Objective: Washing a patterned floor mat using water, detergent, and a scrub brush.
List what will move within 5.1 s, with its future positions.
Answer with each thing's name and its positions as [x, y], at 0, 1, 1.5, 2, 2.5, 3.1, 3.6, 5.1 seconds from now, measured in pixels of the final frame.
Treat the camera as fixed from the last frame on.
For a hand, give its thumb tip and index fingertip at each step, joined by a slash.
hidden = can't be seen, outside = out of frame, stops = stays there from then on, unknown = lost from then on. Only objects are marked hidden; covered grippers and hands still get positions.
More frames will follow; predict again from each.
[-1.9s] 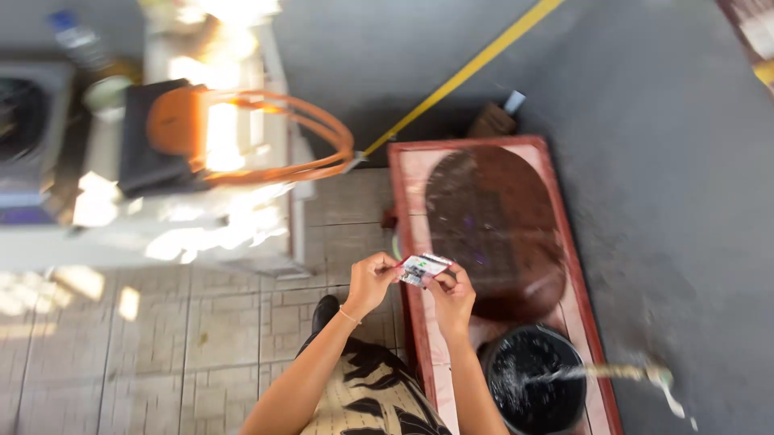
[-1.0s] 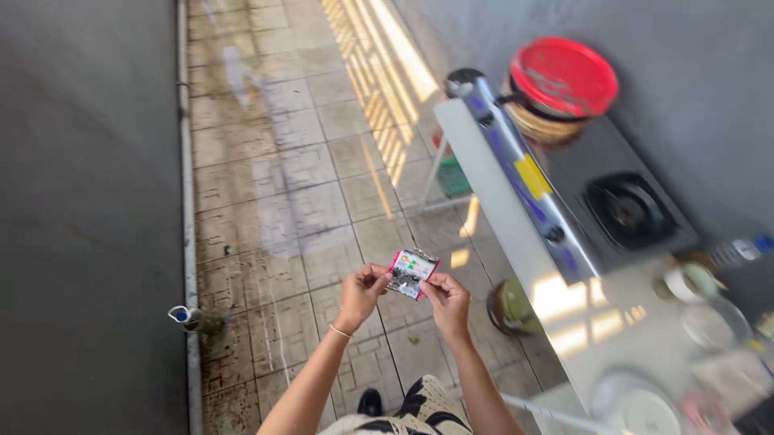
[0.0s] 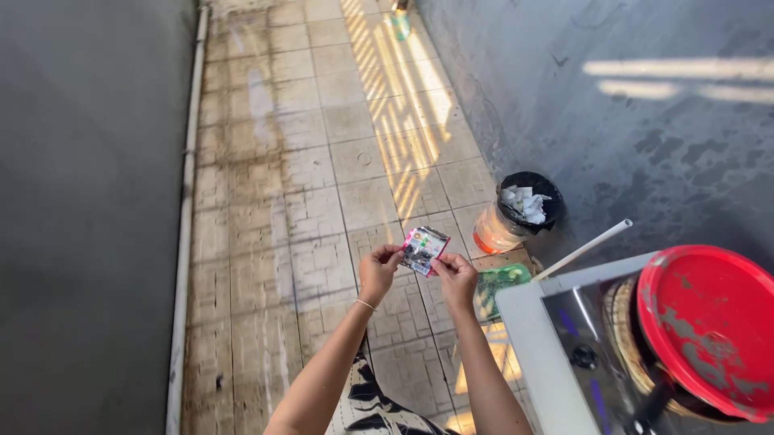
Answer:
small detergent sachet: [423, 250] [429, 145] [429, 145] [429, 145] hidden hidden hidden hidden
left hand: [403, 253]/[403, 252] [380, 134]/[377, 130] [441, 157]/[442, 155] [421, 335]/[425, 339] outside outside outside outside
right hand: [435, 259]/[437, 256] [434, 159]/[438, 165] [445, 168]/[451, 170] [407, 347]/[415, 355] outside outside outside outside

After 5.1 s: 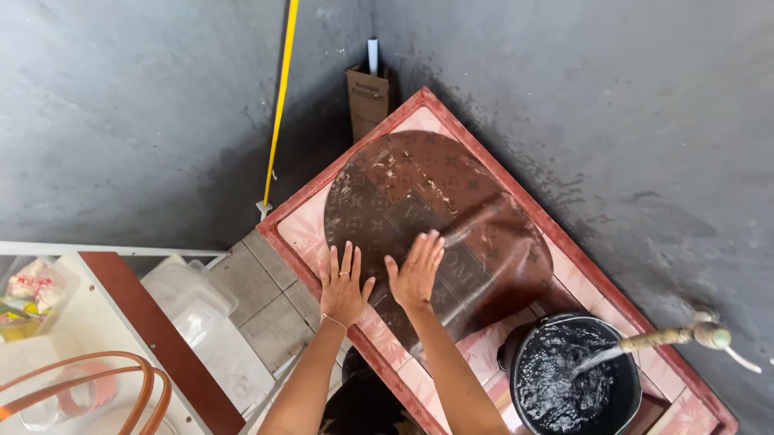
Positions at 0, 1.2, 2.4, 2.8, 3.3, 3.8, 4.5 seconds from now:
left hand: [373, 278]/[355, 247] [371, 272]/[350, 242] [368, 265]/[349, 239] [371, 263]/[357, 237] [367, 262]/[346, 238] stops
right hand: [385, 255]/[425, 233] [362, 246]/[369, 216] [429, 209]/[461, 181] [419, 235]/[443, 206] [357, 234]/[367, 202] [335, 199]/[349, 169] [377, 162]/[400, 126]

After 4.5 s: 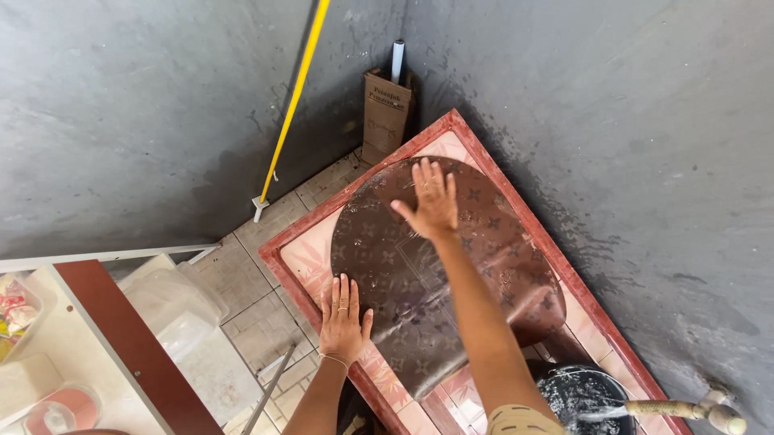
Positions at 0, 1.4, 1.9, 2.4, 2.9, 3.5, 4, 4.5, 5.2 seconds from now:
right hand: [390, 202]/[417, 163] [493, 252]/[546, 258] [430, 277]/[475, 253] [415, 301]/[456, 273] [401, 300]/[440, 271] [349, 257]/[366, 221] [455, 283]/[489, 261] [436, 329]/[469, 304] [398, 301]/[406, 269]

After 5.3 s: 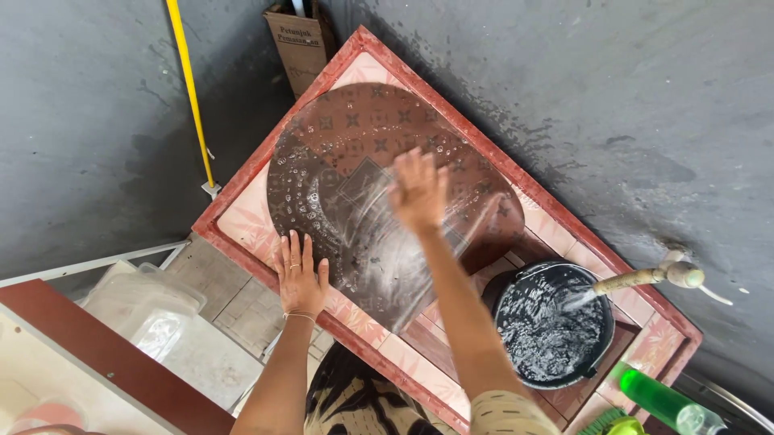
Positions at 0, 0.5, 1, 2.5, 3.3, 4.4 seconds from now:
brown patterned oval floor mat: [389, 201] [389, 201] [389, 201] [377, 199] [348, 181] [352, 184]
left hand: [324, 260]/[306, 235] [326, 256]/[305, 231] [321, 256]/[302, 233] [307, 243]/[309, 242] [347, 245]/[323, 209] [371, 249]/[363, 218]
right hand: [396, 182]/[404, 153] [330, 236]/[343, 202] [340, 197]/[346, 165] [472, 171]/[478, 164] [376, 165]/[415, 144] [375, 261]/[366, 250]

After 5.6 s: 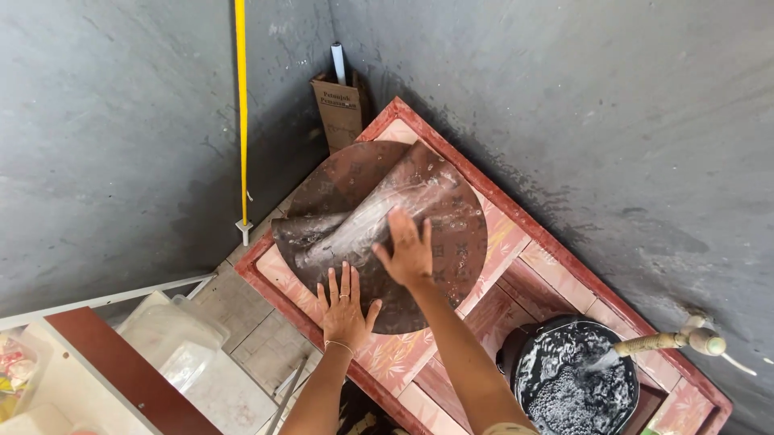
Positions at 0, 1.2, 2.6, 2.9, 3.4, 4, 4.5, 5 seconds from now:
brown patterned oval floor mat: [382, 236] [382, 236] [404, 269] [412, 275] [405, 277] [399, 268] stops
lime green scrub brush: outside outside outside outside [481, 334] [457, 220] [417, 217] [373, 219]
left hand: [378, 301]/[352, 269] [375, 303]/[364, 273] [452, 354]/[452, 340] [464, 380]/[464, 369] [463, 403]/[454, 401] [371, 308]/[344, 277] [370, 308]/[338, 278] [361, 301]/[330, 277]
right hand: [371, 243]/[391, 210] [392, 344]/[399, 313] outside outside [467, 347]/[489, 340] [446, 239]/[471, 223] [414, 232]/[433, 224] [378, 237]/[399, 217]

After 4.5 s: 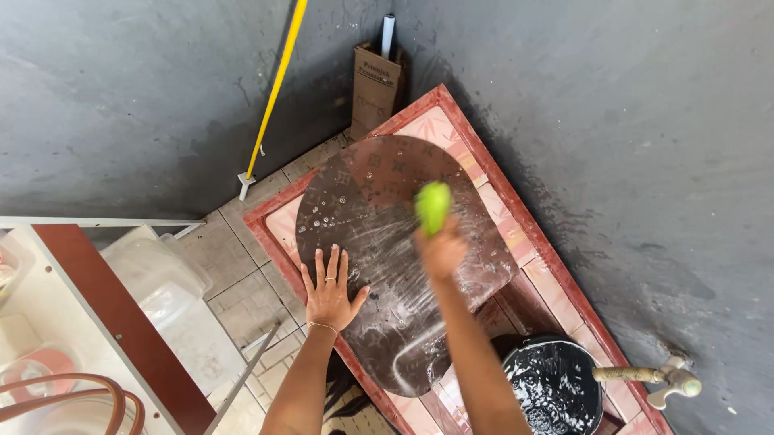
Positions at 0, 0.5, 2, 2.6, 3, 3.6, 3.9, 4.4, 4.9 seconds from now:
lime green scrub brush: [433, 208] [388, 200] [364, 227] [396, 147] [363, 175] [394, 130] [341, 160] [401, 152] [442, 144]
left hand: [368, 288]/[342, 252] [361, 279]/[334, 249] [352, 272]/[335, 247] stops
right hand: [425, 221]/[445, 218] [388, 219]/[415, 204] [368, 247]/[385, 224] [400, 172]/[421, 159] [374, 198]/[386, 174] [389, 163]/[415, 142] [355, 179]/[363, 159] [406, 174]/[423, 164] [436, 170]/[465, 158]

